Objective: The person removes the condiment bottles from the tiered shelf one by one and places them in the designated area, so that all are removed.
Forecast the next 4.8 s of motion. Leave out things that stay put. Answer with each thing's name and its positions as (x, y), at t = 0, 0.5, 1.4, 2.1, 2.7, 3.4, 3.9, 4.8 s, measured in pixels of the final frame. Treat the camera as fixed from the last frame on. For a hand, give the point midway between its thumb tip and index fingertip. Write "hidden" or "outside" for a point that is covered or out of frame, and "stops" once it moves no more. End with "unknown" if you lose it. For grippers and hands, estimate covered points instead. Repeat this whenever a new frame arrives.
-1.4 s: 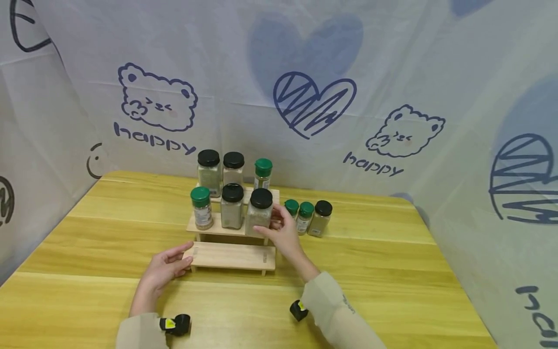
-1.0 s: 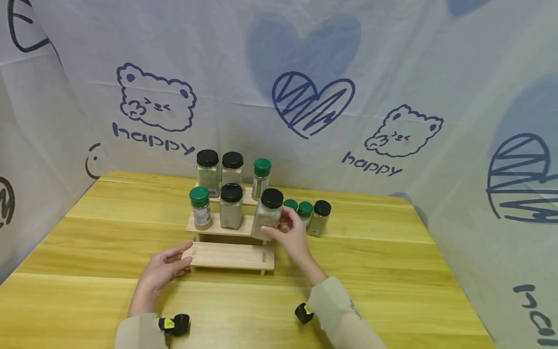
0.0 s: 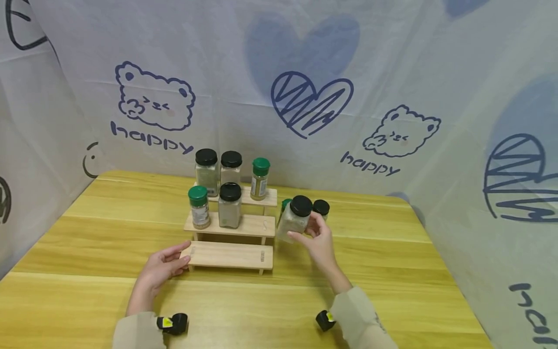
black-capped square spice jar: (295, 219) (295, 224) (288, 231) stops
right hand: (292, 220) (293, 224) (287, 229) (288, 228) (292, 227) (296, 233) (287, 226) (259, 215)

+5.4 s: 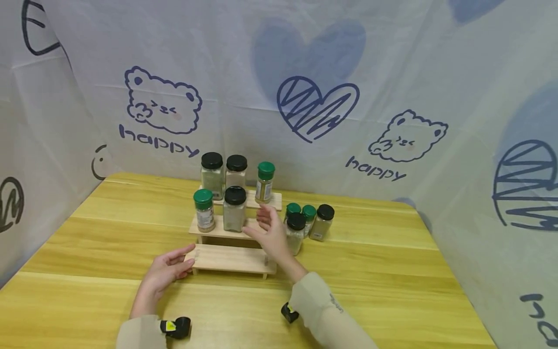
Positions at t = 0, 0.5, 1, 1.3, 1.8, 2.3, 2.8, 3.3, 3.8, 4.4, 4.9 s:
black-capped square spice jar: (235, 209) (235, 209) (234, 210) (235, 211) (240, 213) (249, 216) (262, 227) (279, 238) (296, 246) (313, 243) (316, 239)
right hand: (251, 212) (241, 209) (238, 208) (239, 210) (244, 212) (253, 215) (264, 227) (281, 238) (296, 245) (313, 243) (316, 238)

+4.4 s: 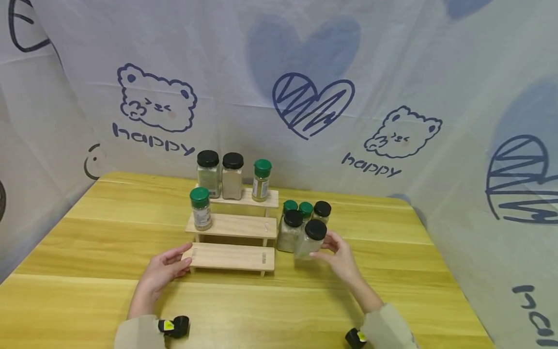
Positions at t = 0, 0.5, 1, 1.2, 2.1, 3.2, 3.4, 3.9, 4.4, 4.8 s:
right hand: (310, 240) (313, 235) (310, 234) (309, 234) (313, 233) (308, 239) (303, 239) (291, 235) (278, 229) (262, 230)

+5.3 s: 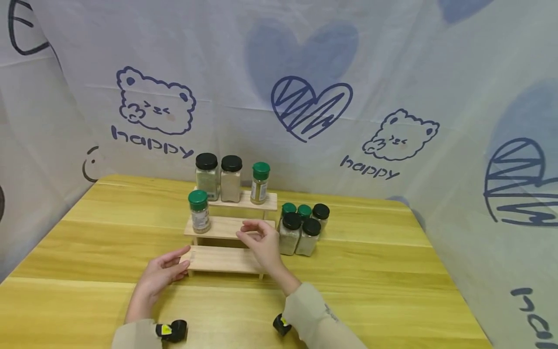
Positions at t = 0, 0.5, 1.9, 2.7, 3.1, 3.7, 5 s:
green-capped round spice bottle: (200, 211) (200, 211) (204, 211) (213, 212) (228, 212) (245, 219) (292, 235)
right hand: (241, 225) (222, 210) (207, 206) (216, 208) (230, 208) (246, 214) (292, 233)

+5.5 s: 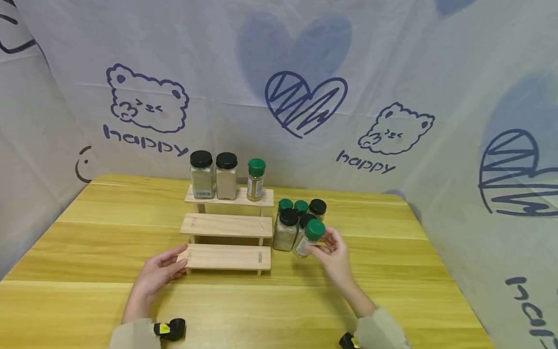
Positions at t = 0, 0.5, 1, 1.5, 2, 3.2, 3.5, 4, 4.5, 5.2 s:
green-capped round spice bottle: (310, 238) (324, 237) (328, 231) (324, 232) stops
right hand: (307, 235) (321, 233) (325, 227) (322, 228) (319, 229) (325, 230) (309, 229) (286, 222) (274, 206) (261, 187)

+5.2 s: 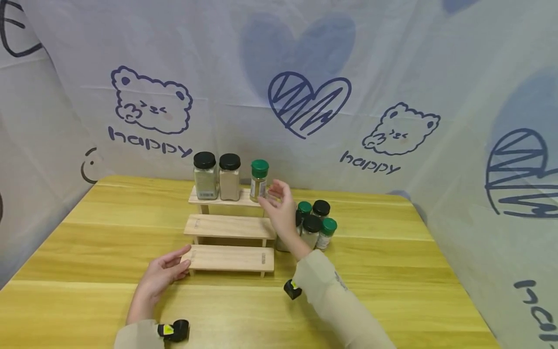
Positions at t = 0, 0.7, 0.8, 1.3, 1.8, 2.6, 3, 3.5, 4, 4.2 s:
green-capped round spice bottle: (259, 180) (259, 181) (259, 181) (258, 183) (267, 190) (282, 213) (291, 228) (292, 243) (291, 251) (290, 252)
right hand: (264, 188) (259, 179) (259, 179) (259, 182) (267, 190) (283, 212) (290, 227) (292, 242) (291, 248) (290, 248)

